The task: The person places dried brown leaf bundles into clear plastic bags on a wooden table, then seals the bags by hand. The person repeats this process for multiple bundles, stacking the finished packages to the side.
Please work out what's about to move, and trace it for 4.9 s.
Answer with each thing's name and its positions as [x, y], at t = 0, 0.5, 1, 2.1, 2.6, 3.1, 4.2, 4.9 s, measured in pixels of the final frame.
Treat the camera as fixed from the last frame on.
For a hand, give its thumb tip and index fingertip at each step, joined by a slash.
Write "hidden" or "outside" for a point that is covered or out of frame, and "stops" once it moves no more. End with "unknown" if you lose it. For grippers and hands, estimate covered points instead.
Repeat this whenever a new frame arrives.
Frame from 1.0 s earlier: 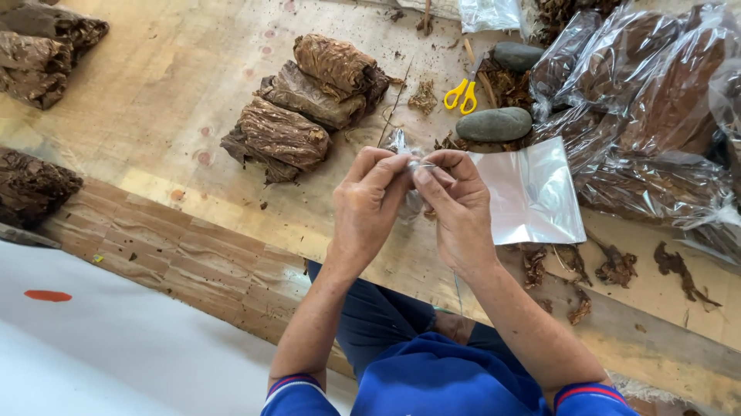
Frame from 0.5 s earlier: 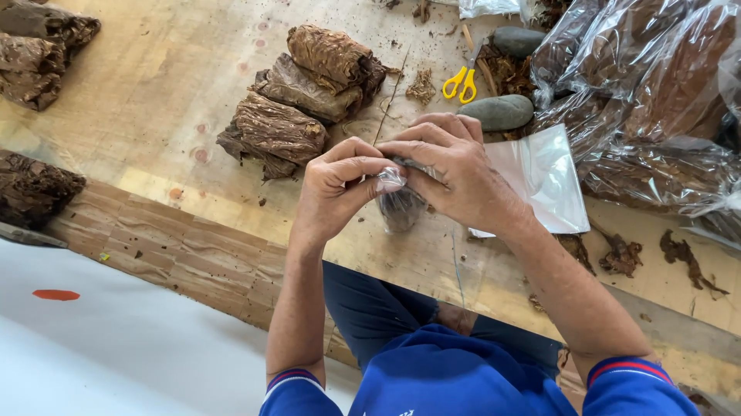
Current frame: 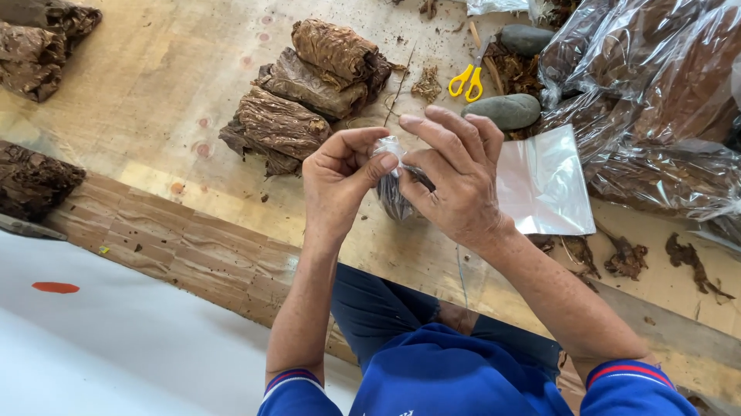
small clear plastic bag of dried leaves: [396, 187] [397, 191] [397, 191] [428, 170] [433, 168] [431, 173] [425, 171] [423, 170]
left hand: [399, 158]/[384, 131] [401, 164]/[395, 148] [380, 168]/[385, 157] [427, 199]/[429, 187] [421, 190]/[421, 175] [414, 177]/[419, 155] [415, 173]/[420, 163] [410, 160]/[411, 156]
right hand: [398, 160]/[407, 163] [400, 158]/[404, 164] [407, 151]/[408, 150] [424, 194]/[436, 178] [441, 190]/[445, 187] [439, 187]/[455, 181] [421, 169]/[421, 165] [419, 161]/[409, 154]

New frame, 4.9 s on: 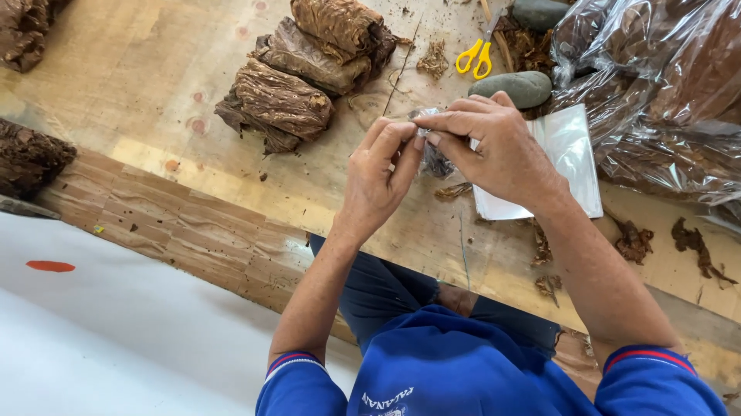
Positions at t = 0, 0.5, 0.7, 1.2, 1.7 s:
small clear plastic bag of dried leaves: [432, 146] [431, 153] [432, 160] [434, 167] [434, 160]
left hand: [419, 134]/[420, 131] [416, 145]/[418, 140] [423, 144]/[426, 138] [426, 144]/[425, 149] [425, 142]/[420, 130]
right hand: [428, 136]/[418, 129] [430, 146]/[431, 142] [441, 141]/[447, 137] [426, 142]/[436, 148] [435, 141]/[437, 143]

